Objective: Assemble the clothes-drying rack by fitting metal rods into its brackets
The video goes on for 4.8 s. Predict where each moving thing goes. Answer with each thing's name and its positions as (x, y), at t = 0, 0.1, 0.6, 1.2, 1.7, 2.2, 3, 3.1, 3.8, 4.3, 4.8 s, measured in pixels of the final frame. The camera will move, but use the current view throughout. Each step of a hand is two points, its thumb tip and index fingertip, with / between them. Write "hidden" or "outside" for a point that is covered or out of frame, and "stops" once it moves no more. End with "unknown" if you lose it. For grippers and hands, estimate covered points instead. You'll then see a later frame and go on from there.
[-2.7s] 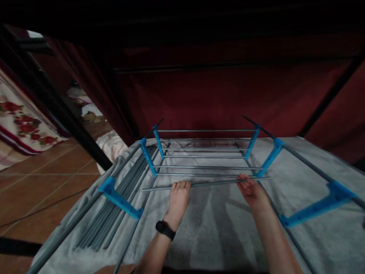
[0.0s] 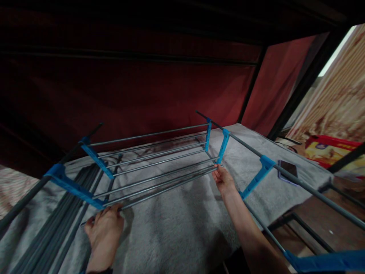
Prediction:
gray metal rod: (168, 188) (168, 188) (166, 188) (167, 189) (175, 189) (178, 188) (167, 194) (166, 195) (152, 200) (158, 193) (175, 187)

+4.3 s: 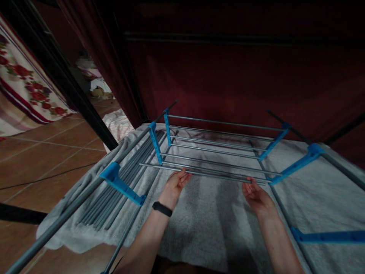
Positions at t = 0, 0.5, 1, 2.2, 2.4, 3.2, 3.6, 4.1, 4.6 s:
gray metal rod: (201, 173) (217, 176) (216, 172) (163, 118) (178, 100) (233, 131) (211, 157) (197, 170) (199, 173)
left hand: (186, 171)/(184, 170) (174, 168)/(175, 167) (182, 159)/(182, 162) (197, 160)/(194, 152) (197, 160)/(196, 150) (195, 165)/(199, 156) (190, 167)/(195, 161) (189, 173)/(195, 169) (190, 175)/(194, 172)
right hand: (251, 182)/(253, 179) (274, 185)/(276, 182) (277, 195)/(280, 187) (213, 193)/(211, 192) (217, 192)/(215, 189) (225, 188)/(225, 184) (228, 187)/(228, 183) (237, 184)/(237, 180) (252, 182)/(256, 178)

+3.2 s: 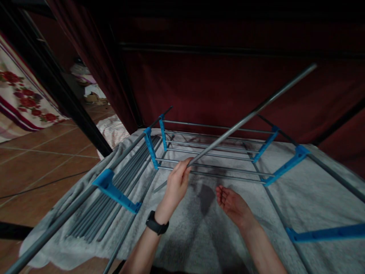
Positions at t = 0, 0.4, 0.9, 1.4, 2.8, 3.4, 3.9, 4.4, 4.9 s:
gray metal rod: (225, 135) (206, 161) (193, 174) (196, 177) (202, 181) (202, 182) (205, 183) (213, 184) (217, 186)
left hand: (190, 169)/(194, 161) (186, 172)/(191, 166) (185, 177)/(191, 173) (186, 180)/(191, 176) (187, 183)/(189, 181) (191, 183)/(192, 181) (189, 183)/(192, 181) (189, 184)/(192, 184) (189, 188)/(196, 185)
right hand: (221, 191)/(221, 187) (224, 190)/(223, 186) (232, 187)/(232, 182) (247, 184)/(251, 180) (261, 181)/(265, 185) (259, 182)/(263, 184) (257, 182)/(260, 182) (262, 186)/(267, 185) (257, 189)/(259, 184)

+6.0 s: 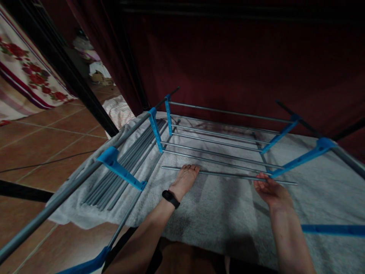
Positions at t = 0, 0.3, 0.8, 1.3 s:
gray metal rod: (225, 175) (227, 175) (223, 174) (216, 169)
left hand: (193, 173)/(198, 171) (192, 173)/(198, 172) (192, 172)/(197, 171) (188, 167)/(192, 166)
right hand: (265, 181)/(267, 176) (265, 178)/(269, 176) (264, 177)/(269, 177) (271, 175)/(277, 177)

